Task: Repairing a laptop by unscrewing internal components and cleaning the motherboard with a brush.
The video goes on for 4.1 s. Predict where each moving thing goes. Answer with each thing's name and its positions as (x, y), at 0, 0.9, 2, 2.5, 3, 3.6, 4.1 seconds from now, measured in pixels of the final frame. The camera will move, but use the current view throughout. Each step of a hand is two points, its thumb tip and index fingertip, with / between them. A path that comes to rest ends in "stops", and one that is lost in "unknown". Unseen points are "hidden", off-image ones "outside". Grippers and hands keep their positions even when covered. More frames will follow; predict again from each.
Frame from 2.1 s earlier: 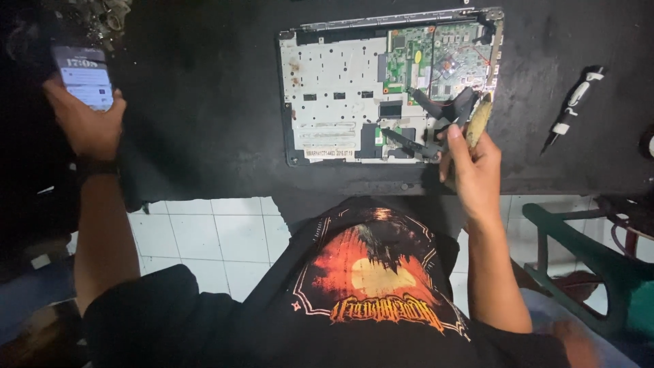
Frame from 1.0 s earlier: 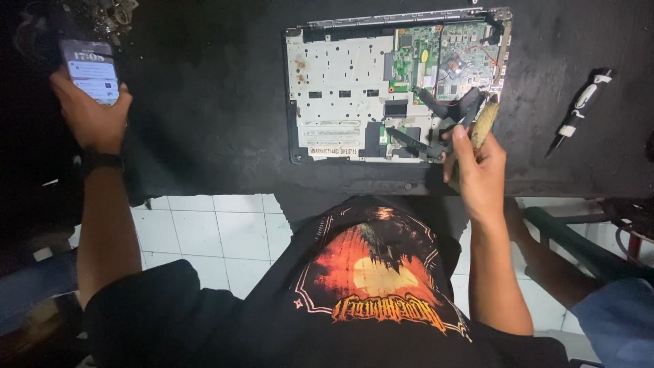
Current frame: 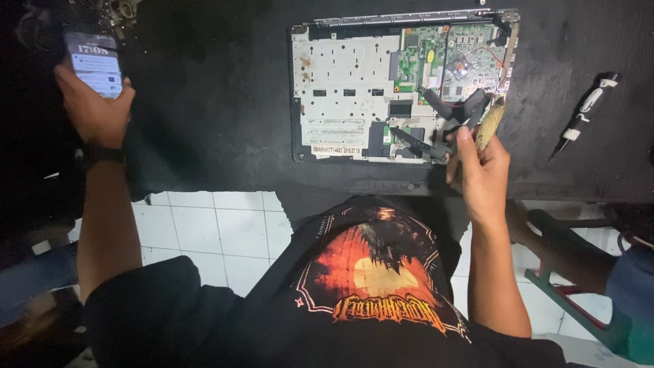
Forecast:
black smartphone: (95, 65) (116, 90) (150, 109) stops
wooden-handled brush: (488, 128) (504, 129) (571, 150) (514, 153) (538, 142) (503, 151) (496, 151)
black plastic bracket with wires: (459, 116) (466, 120) (449, 116) (454, 117) (453, 118) (443, 102) (438, 88)
left hand: (126, 82)/(77, 68) (136, 107)/(103, 91) (411, 150)/(413, 136) (419, 149)/(422, 138) (420, 144)/(420, 129) (400, 135)/(418, 136) (389, 128)/(399, 134)
right hand: (462, 130)/(452, 146) (476, 131)/(463, 146) (579, 139)/(526, 130) (487, 135)/(493, 136) (524, 123)/(513, 130) (481, 136)/(478, 136) (472, 141)/(476, 130)

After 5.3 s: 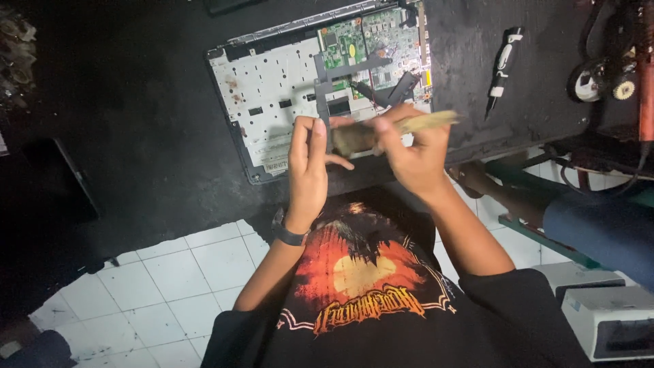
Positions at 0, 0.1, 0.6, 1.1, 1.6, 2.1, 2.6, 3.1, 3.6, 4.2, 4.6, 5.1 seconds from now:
wooden-handled brush: (396, 128) (402, 123) (409, 123) (446, 82) (446, 106) (454, 113) (448, 125) (493, 103) (471, 62) (447, 43) stops
black plastic bracket with wires: (349, 78) (351, 78) (367, 85) (356, 101) (380, 107) (382, 108) (383, 109) (375, 109) (367, 107) (368, 104) (392, 102) (432, 75)
left hand: (316, 124)/(333, 130) (317, 128)/(330, 135) (327, 135)/(335, 140) (318, 145)/(324, 148) (341, 155)/(348, 145) (349, 150)/(355, 143) (355, 150)/(356, 134) (339, 153)/(341, 142) (313, 181)/(321, 166) (309, 166)/(314, 155) (315, 168)/(318, 157) (320, 177)/(317, 164)
right hand: (372, 119)/(375, 137) (380, 116)/(372, 114) (377, 118)/(378, 113) (430, 70)/(417, 82) (410, 105)/(412, 120) (424, 99)/(428, 116) (417, 111)/(421, 116) (479, 87)/(472, 101) (450, 64)/(481, 66) (400, 98)/(400, 61) (406, 109)/(414, 97) (460, 81)/(472, 82)

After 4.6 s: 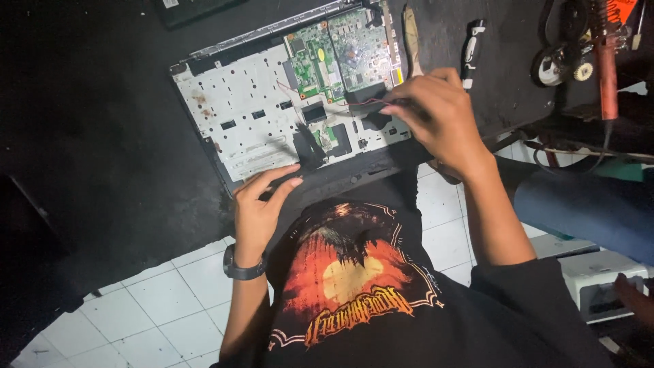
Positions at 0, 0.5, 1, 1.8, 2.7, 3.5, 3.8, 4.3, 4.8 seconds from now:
black plastic bracket with wires: (366, 110) (405, 81) (408, 81) (423, 30) hidden hidden outside stops
black and white screwdriver: (472, 54) (472, 54) (472, 54) (472, 54) hidden (484, 40) outside outside outside
left hand: (297, 181)/(298, 170) (303, 191)/(298, 178) (281, 187)/(276, 177) (263, 163)/(259, 148) (287, 153)/(284, 127) (305, 131)/(300, 99) (331, 123)/(311, 76) stops
right hand: (381, 114)/(388, 102) (430, 83)/(441, 83) (437, 83)/(444, 83) (413, 49)/(416, 51) unknown

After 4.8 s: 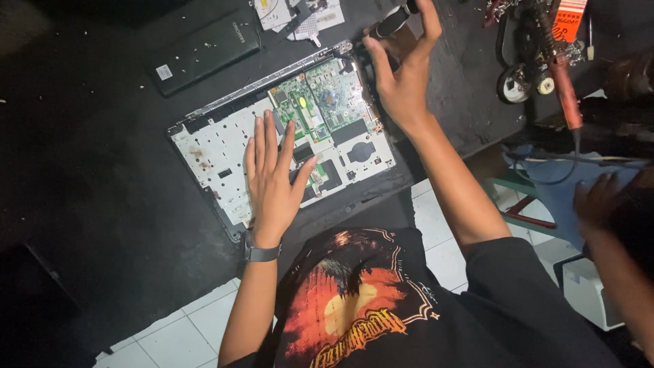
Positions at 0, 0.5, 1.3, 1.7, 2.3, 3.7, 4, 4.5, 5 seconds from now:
black and white screwdriver: (392, 21) (382, 21) (372, 25) (371, 28) (371, 27) (378, 23) (389, 23) (388, 26) (372, 27)
right hand: (370, 38)/(414, 6) (366, 40)/(404, 7) (353, 41)/(388, 6) (357, 46)/(388, 6) (356, 46)/(385, 5) (360, 43)/(400, 3) (365, 39)/(414, 1) (366, 41)/(417, 5) (354, 43)/(391, 4)

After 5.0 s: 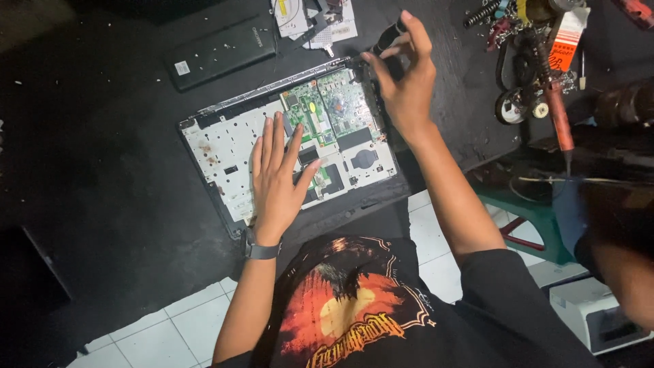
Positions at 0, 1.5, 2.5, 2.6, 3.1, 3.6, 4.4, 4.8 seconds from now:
black and white screwdriver: (387, 39) (385, 132) (389, 141) (390, 134) (300, 62) (294, 64) (281, 75) (286, 78)
left hand: (320, 162)/(302, 123) (323, 170)/(327, 167) (178, 62)/(176, 55) (182, 66)/(179, 60) (314, 150)/(284, 111) (312, 149)/(284, 111) (309, 150)/(284, 123) (311, 151)/(283, 114)
right hand: (368, 53)/(407, 19) (356, 147)/(424, 109) (364, 159)/(415, 123) (363, 149)/(418, 114) (288, 78)/(310, 40) (286, 80)/(305, 44) (283, 93)/(280, 63) (287, 90)/(285, 62)

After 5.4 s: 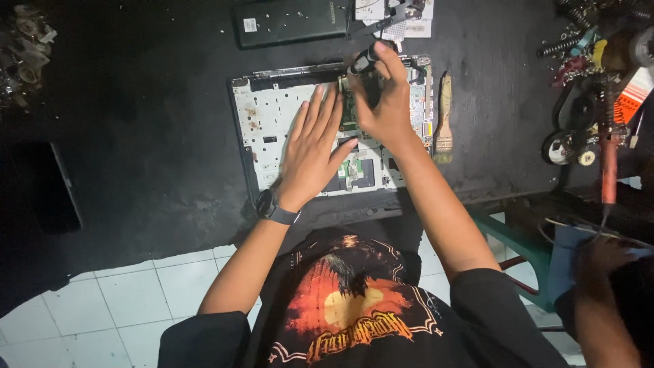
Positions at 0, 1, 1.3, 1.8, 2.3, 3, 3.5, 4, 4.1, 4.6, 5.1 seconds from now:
black and white screwdriver: (364, 61) (366, 62) (365, 60) (363, 58) (360, 59) (369, 60) (391, 48) (408, 43) (408, 45) (408, 47) (406, 40)
left hand: (359, 141)/(342, 97) (359, 140)/(343, 96) (359, 140)/(342, 97) (358, 140)/(342, 97) (358, 141)/(341, 99) (357, 141)/(341, 98) (355, 140)/(343, 95) (355, 84)/(355, 78) (355, 83)/(356, 80) (286, 32)/(289, 29) (274, 13)/(280, 14)
right hand: (350, 74)/(377, 45) (352, 71)/(382, 43) (347, 69)/(380, 42) (345, 71)/(382, 38) (341, 74)/(375, 41) (348, 75)/(383, 42) (364, 64)/(417, 27) (380, 58)/(438, 18) stops

